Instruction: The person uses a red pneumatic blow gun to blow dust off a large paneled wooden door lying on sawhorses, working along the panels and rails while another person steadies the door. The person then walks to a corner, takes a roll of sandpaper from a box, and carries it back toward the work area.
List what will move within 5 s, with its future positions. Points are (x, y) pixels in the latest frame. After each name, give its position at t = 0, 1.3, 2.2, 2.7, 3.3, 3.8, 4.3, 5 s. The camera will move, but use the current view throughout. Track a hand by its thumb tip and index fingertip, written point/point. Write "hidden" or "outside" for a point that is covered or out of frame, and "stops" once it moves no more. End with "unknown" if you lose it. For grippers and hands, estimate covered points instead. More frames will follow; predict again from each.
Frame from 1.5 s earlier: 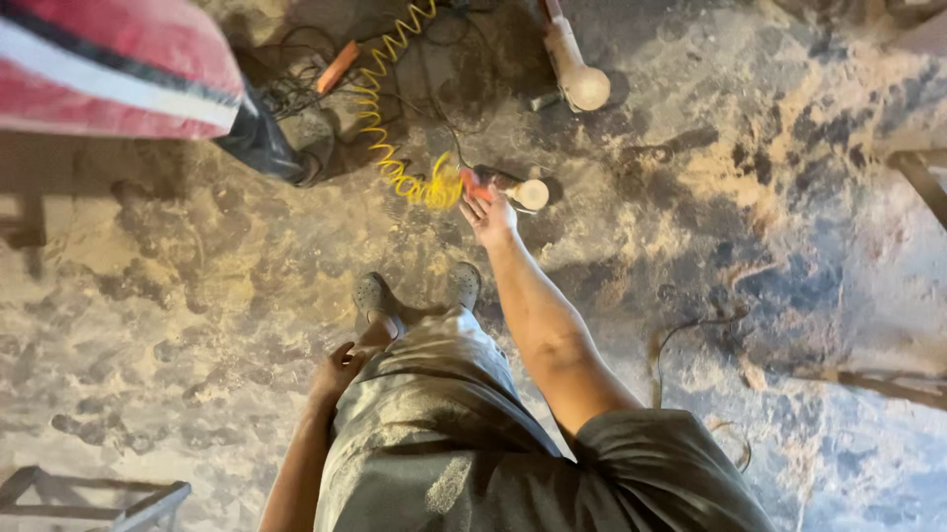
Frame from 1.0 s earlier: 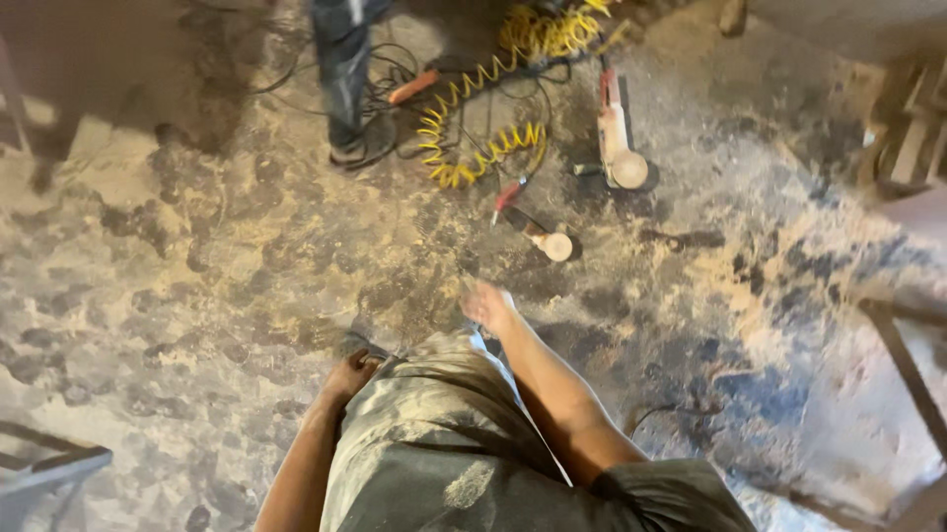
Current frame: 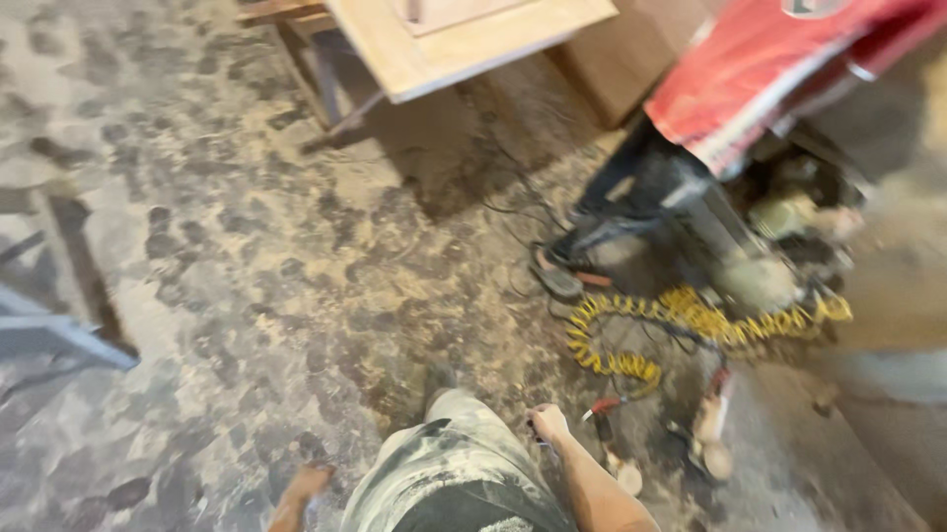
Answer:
left hand: (349, 449)/(336, 449) (217, 442)/(228, 453) outside outside outside outside outside outside
right hand: (518, 404)/(516, 412) (303, 275)/(308, 270) outside outside outside outside outside unknown

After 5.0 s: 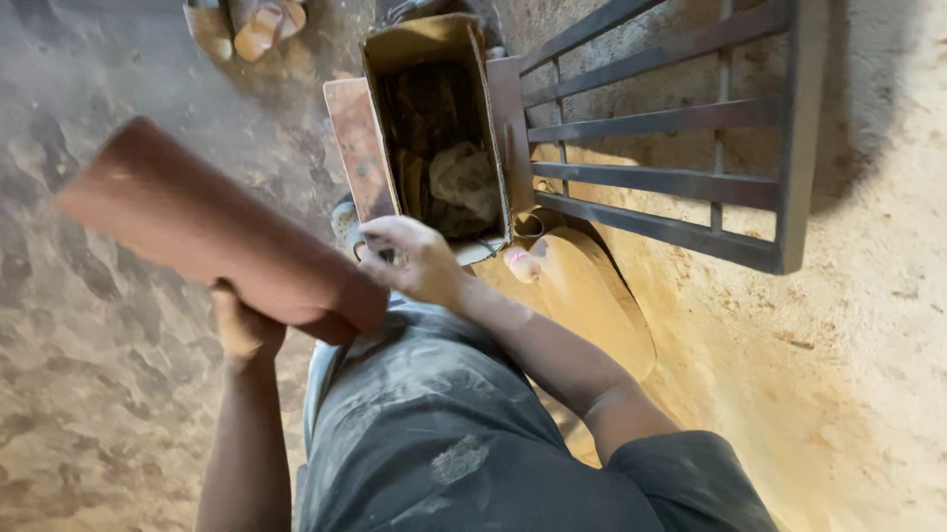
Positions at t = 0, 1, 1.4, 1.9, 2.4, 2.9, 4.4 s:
reddish-brown sandpaper roll: (222, 233) (214, 327) (225, 314) (231, 318) (239, 294) (259, 280) (273, 299)
crumpled pale rag: (463, 183) (470, 169) (457, 169) (449, 148) stops
left hand: (215, 287)/(239, 233) (194, 376)/(223, 321) (200, 362)/(234, 310) (213, 369)/(243, 317) (219, 346)/(257, 294) (244, 331)/(275, 285) (259, 347)/(285, 300)
right hand: (364, 265)/(364, 225) (465, 215)/(462, 213) (472, 228)/(467, 222) (430, 176)/(424, 170) (468, 154)/(460, 157) (463, 170)/(465, 186) (442, 139)/(426, 115)

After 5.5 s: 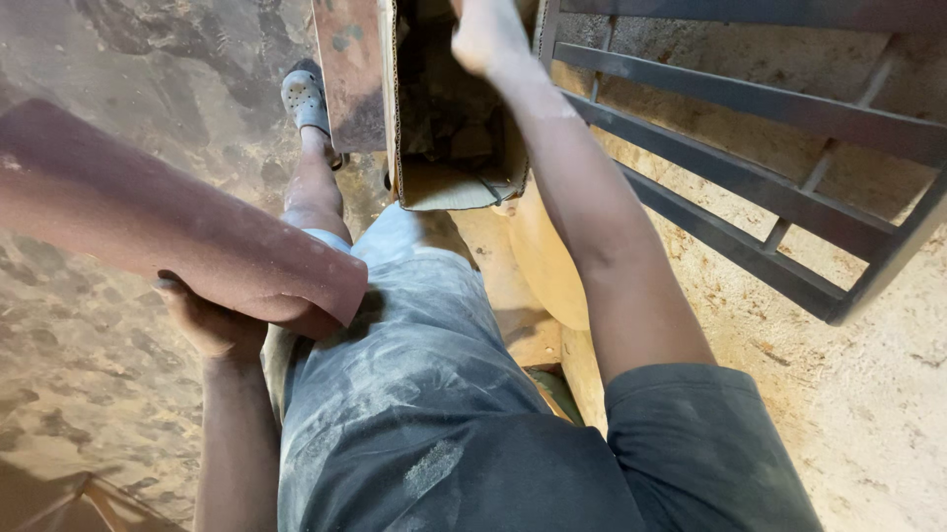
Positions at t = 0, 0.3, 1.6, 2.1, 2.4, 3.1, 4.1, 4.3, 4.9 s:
reddish-brown sandpaper roll: (175, 225) (170, 228) (190, 218) (192, 215) (192, 209) (169, 213) outside outside hidden
long reddish sanding block: hidden hidden hidden (495, 86) (446, 123) hidden hidden hidden hidden
left hand: (158, 290)/(198, 221) (149, 293)/(193, 223) (151, 282)/(201, 217) (162, 282)/(206, 214) (169, 274)/(210, 206) (157, 280)/(197, 215) (432, 153)/(405, 103) (339, 152)/(327, 123) (71, 419)/(98, 398)
right hand: (458, 34)/(440, 5) (440, 134)/(437, 121) unknown

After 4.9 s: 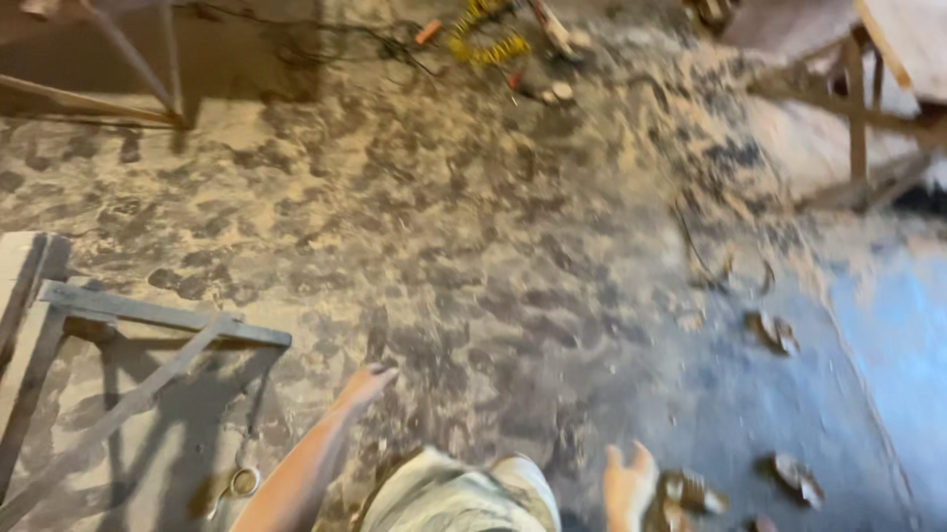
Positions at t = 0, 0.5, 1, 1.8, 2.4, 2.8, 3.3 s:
left hand: (402, 369)/(392, 370) (359, 320)/(354, 336) (278, 218)/(284, 239) (273, 16)/(277, 31) outside outside outside
right hand: (611, 445)/(639, 439) (489, 333)/(497, 328) (449, 178)/(450, 183) (402, 82)/(408, 89) outside outside outside

